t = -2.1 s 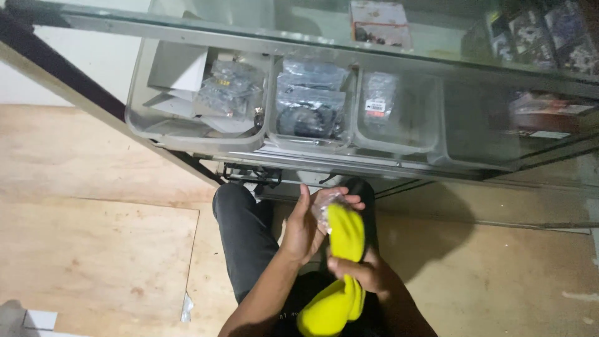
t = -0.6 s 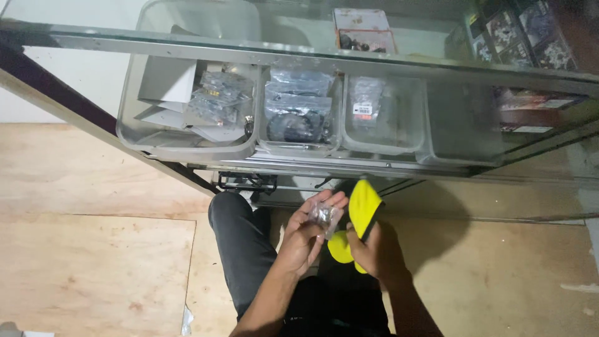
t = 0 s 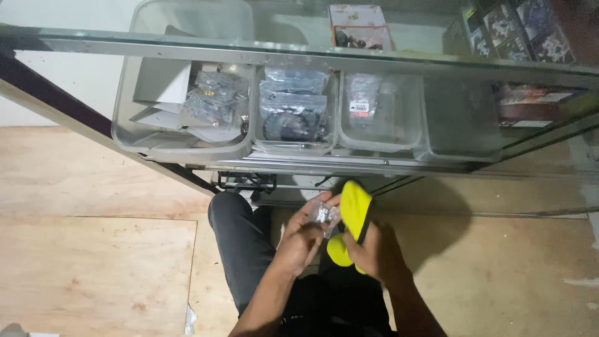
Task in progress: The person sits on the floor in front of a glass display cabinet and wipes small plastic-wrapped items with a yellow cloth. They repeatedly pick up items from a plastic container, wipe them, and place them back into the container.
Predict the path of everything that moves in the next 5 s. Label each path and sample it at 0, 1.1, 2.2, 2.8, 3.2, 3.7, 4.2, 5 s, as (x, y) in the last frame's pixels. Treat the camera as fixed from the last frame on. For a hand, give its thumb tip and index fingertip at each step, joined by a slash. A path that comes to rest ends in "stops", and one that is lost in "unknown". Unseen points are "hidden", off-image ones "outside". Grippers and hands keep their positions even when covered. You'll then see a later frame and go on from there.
yellow cloth with black edge: (352, 221) (368, 239) (402, 253) (400, 255) (385, 250) (359, 252) (363, 259) (360, 263)
small clear plastic packet: (324, 217) (345, 223) hidden hidden (358, 97) stops
left hand: (321, 244)/(331, 195) (343, 238)/(344, 229) (362, 108)/(376, 105) (367, 108)/(381, 107) (315, 179)/(352, 137) (236, 90)/(226, 78) (233, 64)/(237, 61) (209, 65)/(211, 76)
right hand: (348, 238)/(353, 236) (357, 233)/(359, 225) (388, 251)/(388, 247) (388, 254)/(386, 251) (373, 251)/(371, 248) (347, 252)/(343, 250) (349, 263)/(348, 260) (351, 269)/(348, 265)

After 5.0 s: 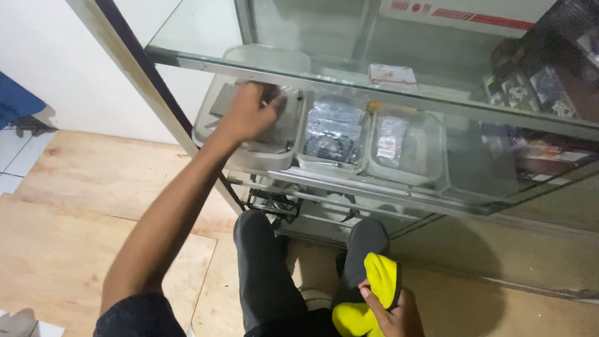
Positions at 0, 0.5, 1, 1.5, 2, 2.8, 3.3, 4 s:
yellow cloth with black edge: (376, 290) (354, 240) (350, 244) (364, 245) (384, 236) (395, 237) (389, 238) (349, 257)
small clear packet with barcode label: (275, 99) (338, 209) (346, 207) (348, 221) (348, 228) (351, 231) (354, 240) (344, 218)
left hand: (280, 102)/(279, 110) (342, 216)/(344, 210) (340, 208)/(352, 194) (342, 218)/(351, 203) (341, 223)/(352, 212) (346, 230)/(356, 224) (351, 233)/(361, 232) (337, 223)/(353, 213)
right hand: (367, 294)/(364, 291) (343, 257)/(343, 242) (344, 266)/(347, 246) (359, 268)/(363, 262) (373, 256)/(375, 249) (365, 244)/(367, 230) (365, 246)/(366, 240) (349, 278)/(350, 269)

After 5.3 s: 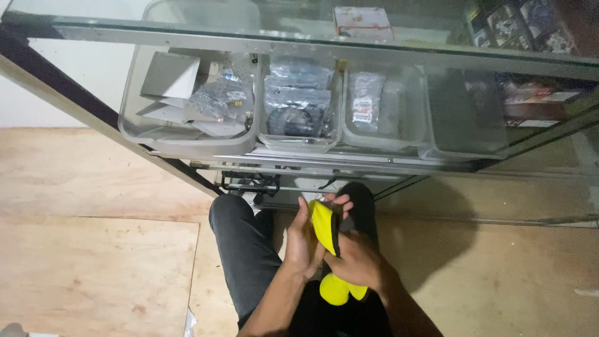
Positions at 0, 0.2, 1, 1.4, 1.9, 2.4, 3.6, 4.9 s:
yellow cloth with black edge: (327, 236) (326, 240) (335, 216) (337, 222) (344, 243) (338, 212) (347, 234) (358, 207)
small clear packet with barcode label: (323, 201) (324, 205) (318, 208) (321, 201) (324, 207) (327, 222) (326, 217) (324, 207)
left hand: (298, 198)/(334, 196) (296, 197)/(332, 196) (313, 207)/(328, 190) (310, 203)/(332, 188) (312, 200)/(334, 186) (318, 212)/(334, 219) (322, 214)/(328, 192) (310, 209)/(328, 196)
right hand: (333, 255)/(328, 247) (334, 260)/(328, 248) (329, 238)/(331, 221) (335, 250)/(341, 245) (347, 271)/(351, 260) (337, 238)/(345, 232) (342, 243)/(346, 227) (349, 225)/(352, 220)

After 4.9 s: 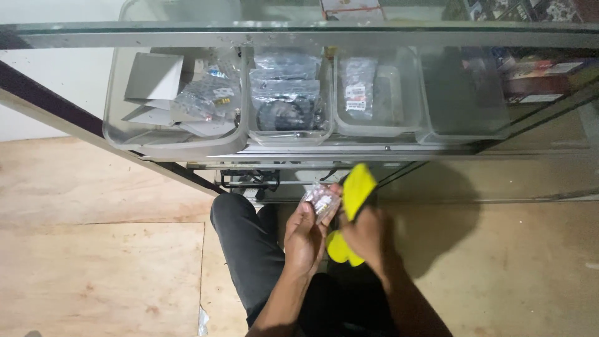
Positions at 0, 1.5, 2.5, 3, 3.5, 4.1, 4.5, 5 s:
yellow cloth with black edge: (357, 198) (333, 235) (352, 204) (360, 217) (387, 232) (425, 205) (446, 216) (441, 216)
small clear packet with barcode label: (320, 201) (327, 196) (320, 209) (326, 213) (371, 250) (384, 104) (365, 112) hidden
left hand: (306, 204)/(324, 190) (317, 211)/(332, 192) (307, 212)/(324, 196) (306, 210)/(327, 197) (371, 287)/(376, 263) (380, 110)/(377, 111) (352, 88)/(350, 86) (358, 81)/(361, 79)
right hand: (348, 218)/(352, 212) (332, 248)/(325, 221) (345, 226)/(352, 219) (347, 231)/(349, 226) (375, 251)/(370, 227) (386, 210)/(395, 208) (414, 218)/(421, 213) (413, 219)/(417, 218)

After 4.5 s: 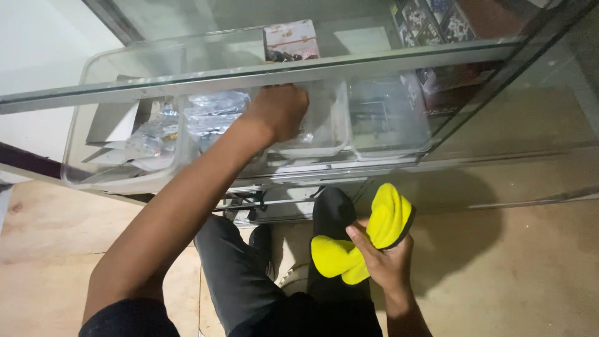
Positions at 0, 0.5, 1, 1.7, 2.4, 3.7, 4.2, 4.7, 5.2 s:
yellow cloth with black edge: (384, 227) (381, 227) (378, 232) (338, 244) (325, 254) (302, 243) (295, 243) (283, 244) (288, 253)
small clear packet with barcode label: (304, 134) hidden hidden (281, 117) stops
small clear packet with gold parts: hidden hidden hidden hidden (91, 127) (265, 216) (260, 227) (264, 225) (268, 223)
left hand: (287, 114)/(287, 112) (292, 108)/(296, 105) (291, 138)/(301, 118) (164, 131)/(165, 117) (98, 136)/(109, 126) (246, 220)/(271, 206) (244, 222)/(274, 208) (249, 219)/(282, 212) (240, 212)/(279, 212)
right hand: (352, 232)/(360, 226) (353, 232)/(359, 230) (354, 240)/(362, 235) (319, 259)/(325, 254) (311, 266)/(318, 269) (295, 268)/(304, 257) (295, 259)/(292, 240) (287, 262)/(273, 225) (296, 274)/(290, 265)

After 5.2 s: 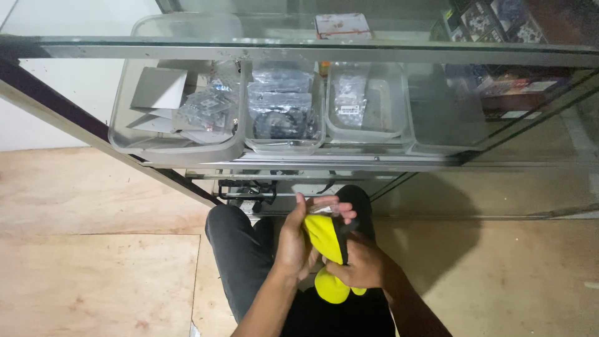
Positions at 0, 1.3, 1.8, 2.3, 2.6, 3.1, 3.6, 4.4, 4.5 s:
yellow cloth with black edge: (326, 243) (342, 248) (371, 234) (343, 221) (364, 214) (356, 217) (356, 212) (335, 226) (338, 221)
left hand: (295, 195)/(334, 199) (320, 207)/(336, 202) (309, 202)/(327, 193) stops
right hand: (332, 265)/(327, 255) (346, 265)/(346, 257) (361, 252)/(361, 240) (342, 240)/(347, 230) (352, 233)/(359, 231) (358, 226)/(360, 220) (358, 232)/(361, 225) (339, 243)/(343, 238) (340, 239)/(346, 235)

